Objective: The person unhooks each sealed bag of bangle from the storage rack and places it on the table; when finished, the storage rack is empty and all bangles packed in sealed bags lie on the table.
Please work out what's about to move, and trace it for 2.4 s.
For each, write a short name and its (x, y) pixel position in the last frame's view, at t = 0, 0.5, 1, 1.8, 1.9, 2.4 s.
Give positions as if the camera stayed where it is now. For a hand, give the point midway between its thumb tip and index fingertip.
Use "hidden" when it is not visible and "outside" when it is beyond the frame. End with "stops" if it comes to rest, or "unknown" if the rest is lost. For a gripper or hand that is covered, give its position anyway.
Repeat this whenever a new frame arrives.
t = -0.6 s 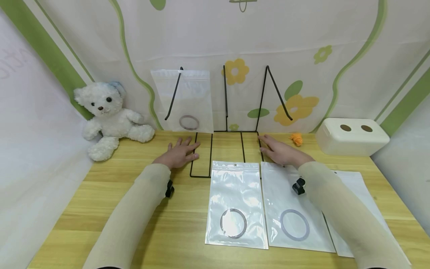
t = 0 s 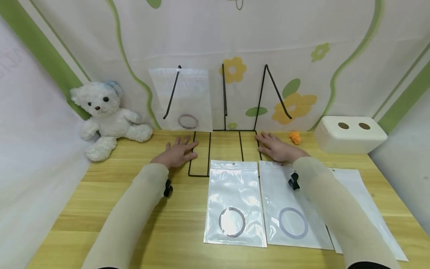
left hand: (197, 148) (196, 147) (185, 140) (160, 101) (157, 94) (153, 79)

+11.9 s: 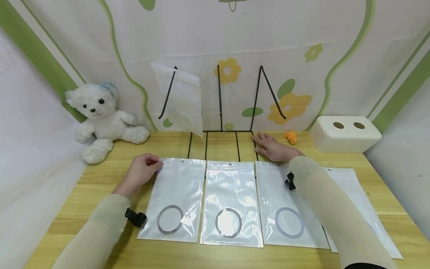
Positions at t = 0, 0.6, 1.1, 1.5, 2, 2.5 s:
left hand: (159, 164) (160, 164) (159, 158) (154, 135) (152, 102) (150, 77)

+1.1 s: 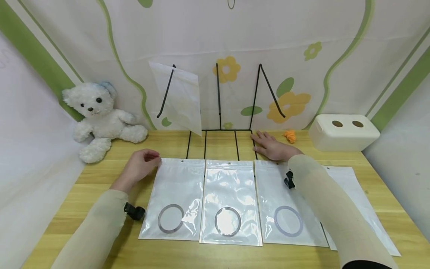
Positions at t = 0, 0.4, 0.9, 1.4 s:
left hand: (158, 157) (152, 135) (150, 101) (148, 76)

